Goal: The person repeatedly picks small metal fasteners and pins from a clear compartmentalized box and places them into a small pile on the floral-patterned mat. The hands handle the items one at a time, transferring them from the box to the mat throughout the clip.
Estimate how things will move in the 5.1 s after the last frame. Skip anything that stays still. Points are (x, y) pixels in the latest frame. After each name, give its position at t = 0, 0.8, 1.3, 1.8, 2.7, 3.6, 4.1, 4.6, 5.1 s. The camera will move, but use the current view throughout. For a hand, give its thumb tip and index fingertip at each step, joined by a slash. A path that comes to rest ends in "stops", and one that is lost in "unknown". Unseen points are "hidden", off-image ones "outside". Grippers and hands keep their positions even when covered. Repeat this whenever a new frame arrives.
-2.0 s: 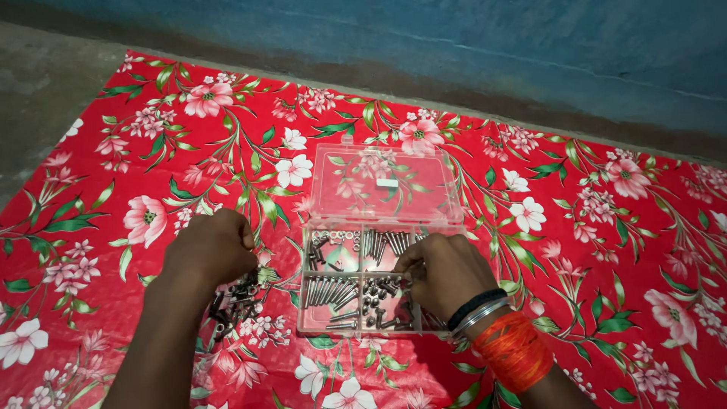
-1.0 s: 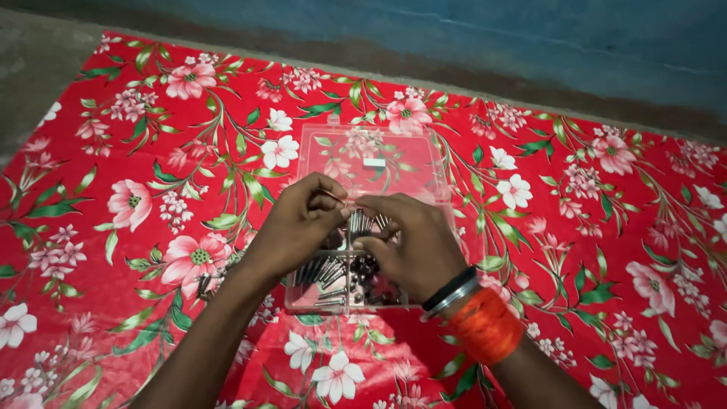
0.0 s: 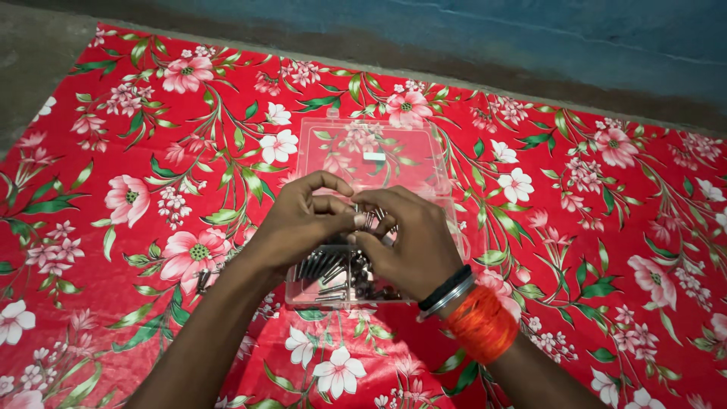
left hand: (355, 219)/(350, 196) (354, 219)/(350, 192) (352, 216)/(348, 190) (354, 220)/(350, 195) (357, 216)/(352, 190) (354, 213)/(348, 187) stops
right hand: (358, 236)/(356, 195) (360, 235)/(370, 217) (364, 233)/(373, 212) (356, 236)/(359, 199) (361, 234)/(359, 197) (358, 231)/(366, 198) (365, 217)/(371, 210) (364, 224)/(364, 214) (361, 227)/(366, 197)

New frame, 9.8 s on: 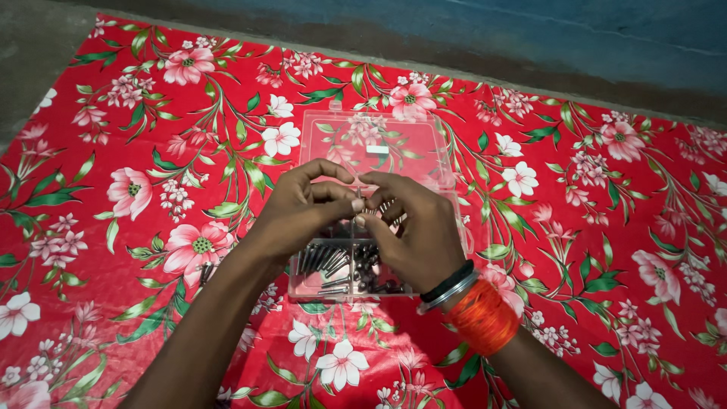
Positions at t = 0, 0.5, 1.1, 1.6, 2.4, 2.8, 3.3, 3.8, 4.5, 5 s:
small metal bolt: (361, 201) (361, 201) (363, 207) (360, 202) (361, 204) (362, 204) (361, 202) (344, 182) hidden hidden
left hand: (354, 202)/(350, 181) (357, 208)/(353, 187) (357, 208)/(347, 172) (354, 203)/(340, 168) (354, 207)/(341, 173) (354, 209)/(345, 180) (354, 203)/(354, 189) (341, 186)/(344, 185) (281, 170)/(265, 180) (313, 208)/(310, 200)
right hand: (365, 220)/(364, 183) (361, 225)/(363, 190) (365, 221)/(365, 201) (366, 219)/(369, 198) (366, 217)/(372, 206) (360, 226)/(360, 188) (376, 211)/(378, 202) (371, 214)/(374, 209) (389, 242)/(380, 234) (393, 224)/(396, 220)

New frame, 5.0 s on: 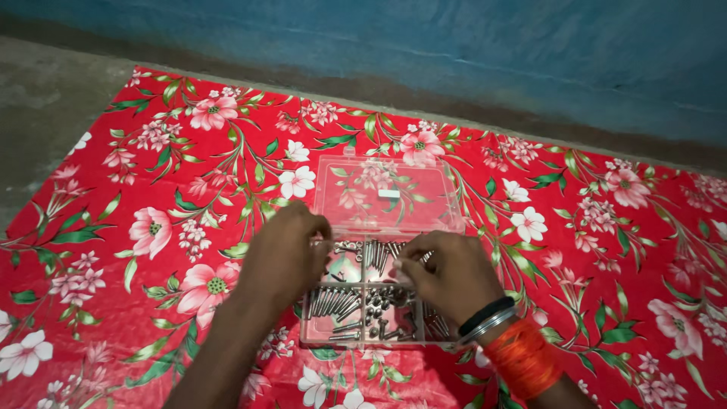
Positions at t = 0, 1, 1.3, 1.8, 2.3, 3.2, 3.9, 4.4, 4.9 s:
left hand: (326, 245)/(324, 237) (362, 254)/(361, 245) (390, 263)/(389, 248) (291, 226)/(273, 218) (251, 303)/(226, 275) (255, 271)/(246, 266) (360, 258)/(368, 260) (371, 267)/(377, 261) (310, 214)/(312, 220)
right hand: (403, 262)/(405, 258) (394, 260)/(400, 243) (414, 250)/(416, 242) (463, 294)/(475, 287) (478, 343)/(493, 308) (488, 348)/(495, 307) (385, 273)/(378, 250) (388, 261)/(391, 262) (389, 278)/(406, 284)

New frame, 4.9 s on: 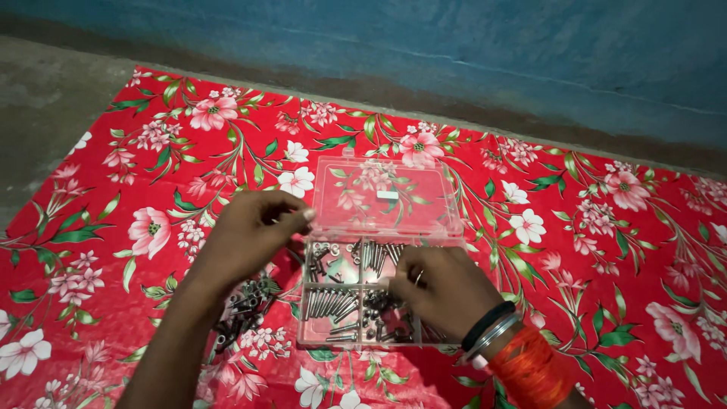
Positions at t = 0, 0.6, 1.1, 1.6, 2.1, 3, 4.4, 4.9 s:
left hand: (309, 214)/(310, 220) (258, 295)/(250, 272) (272, 323)/(260, 291) (267, 304)/(264, 280) (289, 267)/(283, 264) (297, 261)/(292, 245) (370, 252)/(370, 235) (368, 257)/(370, 231)
right hand: (388, 279)/(404, 285) (387, 352)/(389, 334) (387, 348)/(389, 336) (387, 348)/(390, 335) (388, 348)/(391, 335) (381, 342)/(388, 325) (376, 265)/(382, 247) (373, 269)/(372, 244)

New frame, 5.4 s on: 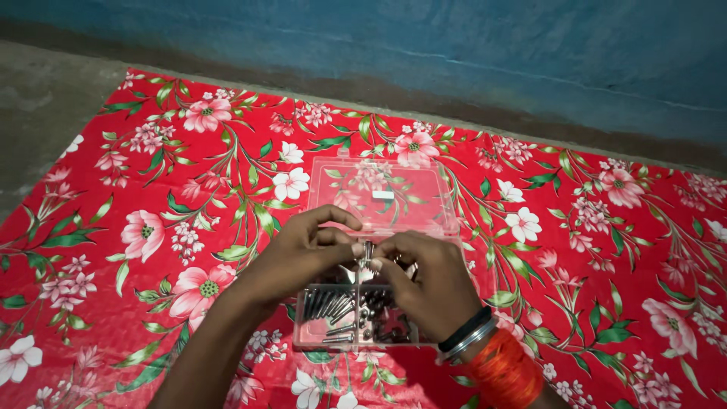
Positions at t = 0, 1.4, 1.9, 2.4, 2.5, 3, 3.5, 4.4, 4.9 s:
left hand: (357, 253)/(359, 234) (268, 296)/(257, 270) (335, 254)/(333, 256) (357, 269)/(354, 271) (359, 268)/(355, 270) (361, 265)/(362, 253) (364, 270)/(367, 260) (357, 263)/(363, 240) (365, 260)/(367, 238)
right hand: (380, 263)/(379, 256) (372, 347)/(381, 344) (381, 272)/(375, 254) (383, 268)/(373, 257) (382, 268)/(375, 258) (372, 276)/(373, 248) (370, 276)/(372, 251) (383, 268)/(376, 252) (374, 280)/(365, 246)

